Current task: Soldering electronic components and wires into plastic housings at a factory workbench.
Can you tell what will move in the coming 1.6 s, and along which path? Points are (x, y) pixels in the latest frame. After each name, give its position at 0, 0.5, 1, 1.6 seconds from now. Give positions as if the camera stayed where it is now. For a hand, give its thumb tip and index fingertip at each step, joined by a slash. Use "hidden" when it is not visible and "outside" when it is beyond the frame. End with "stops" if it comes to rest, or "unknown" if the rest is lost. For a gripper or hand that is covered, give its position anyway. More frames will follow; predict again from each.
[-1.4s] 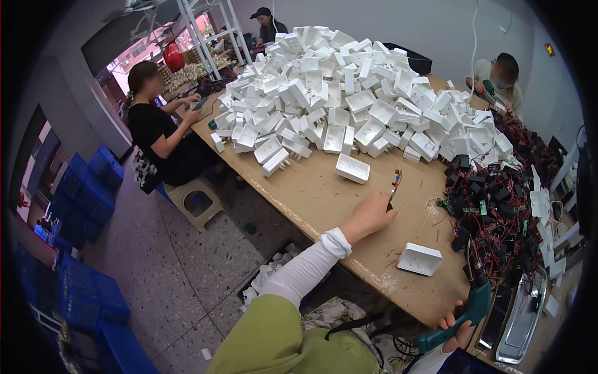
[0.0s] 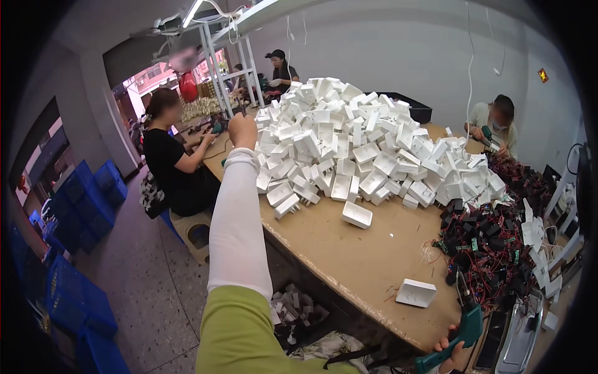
right hand: (456, 347)/(460, 324) (459, 339)/(443, 338) (458, 339)/(447, 332) (458, 343)/(450, 328)

